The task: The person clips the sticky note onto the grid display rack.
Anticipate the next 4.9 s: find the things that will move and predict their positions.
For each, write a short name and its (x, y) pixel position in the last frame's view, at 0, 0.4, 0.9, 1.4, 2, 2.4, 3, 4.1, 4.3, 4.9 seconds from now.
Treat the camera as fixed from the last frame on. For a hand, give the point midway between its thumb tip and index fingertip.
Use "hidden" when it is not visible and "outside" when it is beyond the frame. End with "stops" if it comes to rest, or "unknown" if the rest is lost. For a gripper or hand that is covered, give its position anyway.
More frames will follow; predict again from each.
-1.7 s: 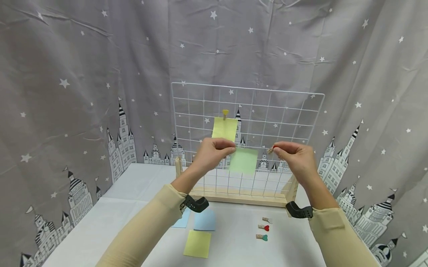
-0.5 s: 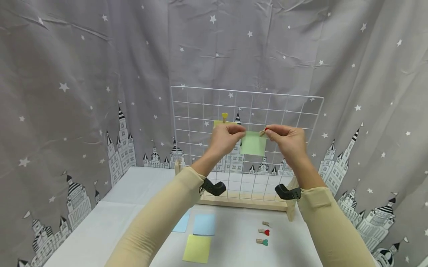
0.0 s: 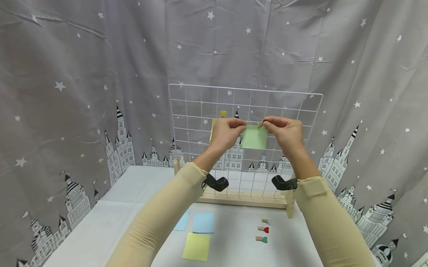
red heart clothespin: (261, 124) (260, 121) (256, 120) (255, 120) (255, 120) (256, 119) (252, 118) stops
left hand: (238, 125) (238, 123) (237, 122) (237, 122) (237, 121) (234, 122) (230, 126) (202, 137) (196, 139) (185, 146)
right hand: (255, 121) (253, 118) (250, 117) (249, 117) (248, 116) (252, 116) (256, 120) (270, 137) (273, 141) (280, 151)

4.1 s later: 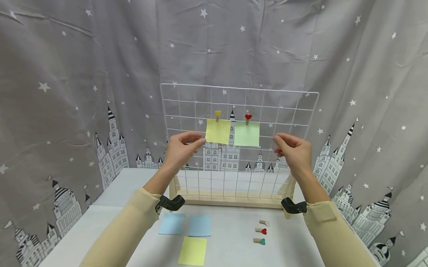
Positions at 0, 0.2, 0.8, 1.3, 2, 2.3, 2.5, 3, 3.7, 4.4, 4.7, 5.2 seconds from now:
left hand: (196, 138) (190, 140) (179, 148) (171, 160) (161, 176) (159, 182) (158, 188) (157, 197) (158, 209) (159, 215) stops
right hand: (266, 137) (270, 141) (276, 151) (277, 165) (274, 180) (271, 186) (268, 191) (263, 202) (260, 212) (258, 221) stops

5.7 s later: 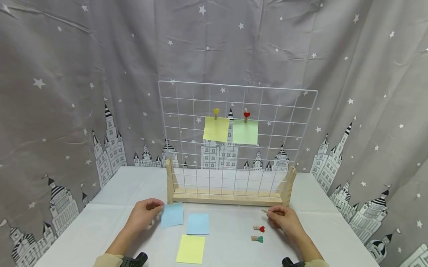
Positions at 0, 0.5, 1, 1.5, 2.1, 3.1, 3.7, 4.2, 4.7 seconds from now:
blue sticky note: (172, 214) (171, 205) (181, 194) (200, 184) (221, 175) (259, 156) (270, 143) (275, 136) (276, 136)
white heart clothespin: (265, 212) (273, 202) (276, 190) (281, 180) (285, 168) (288, 143) (289, 128) (287, 122) (282, 120)
left hand: (155, 206) (155, 194) (166, 183) (186, 172) (206, 162) (242, 142) (253, 131) (258, 126) (259, 124)
right hand: (259, 212) (267, 199) (270, 189) (274, 176) (276, 164) (282, 140) (283, 126) (279, 119) (275, 117)

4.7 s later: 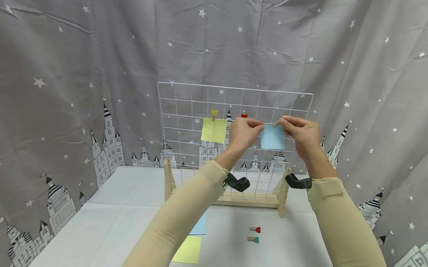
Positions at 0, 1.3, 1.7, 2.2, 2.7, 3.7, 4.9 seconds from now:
left hand: (256, 126) (255, 125) (253, 126) (244, 131) (226, 136) (198, 146) (184, 167)
right hand: (272, 119) (267, 118) (268, 120) (279, 125) (283, 135) (279, 152) (267, 179)

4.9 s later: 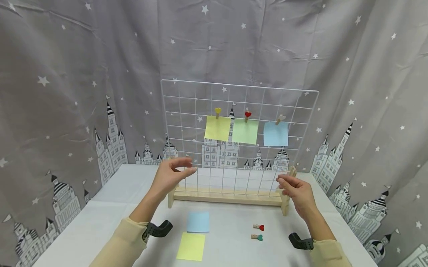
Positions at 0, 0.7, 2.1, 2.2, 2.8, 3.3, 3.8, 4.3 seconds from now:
left hand: (187, 165) (179, 182) (179, 218) (179, 219) (179, 227) (179, 233) (178, 234) (179, 227)
right hand: (270, 177) (262, 195) (255, 216) (255, 218) (253, 224) (254, 225) (253, 225) (255, 220)

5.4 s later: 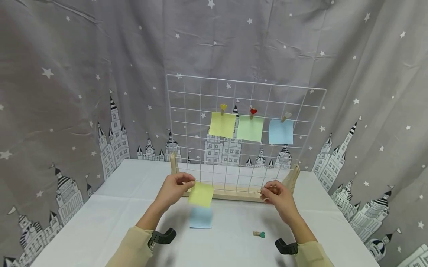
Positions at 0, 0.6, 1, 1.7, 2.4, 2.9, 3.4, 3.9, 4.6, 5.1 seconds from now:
yellow sticky note: (201, 194) (210, 172) (215, 169) (217, 163) stops
red heart clothespin: (263, 195) (251, 173) (240, 165) (231, 153) (228, 151) (224, 151) stops
left hand: (187, 182) (194, 165) (199, 157) (200, 154) stops
right hand: (254, 188) (244, 169) (234, 161) (225, 151) (222, 148) (217, 148) stops

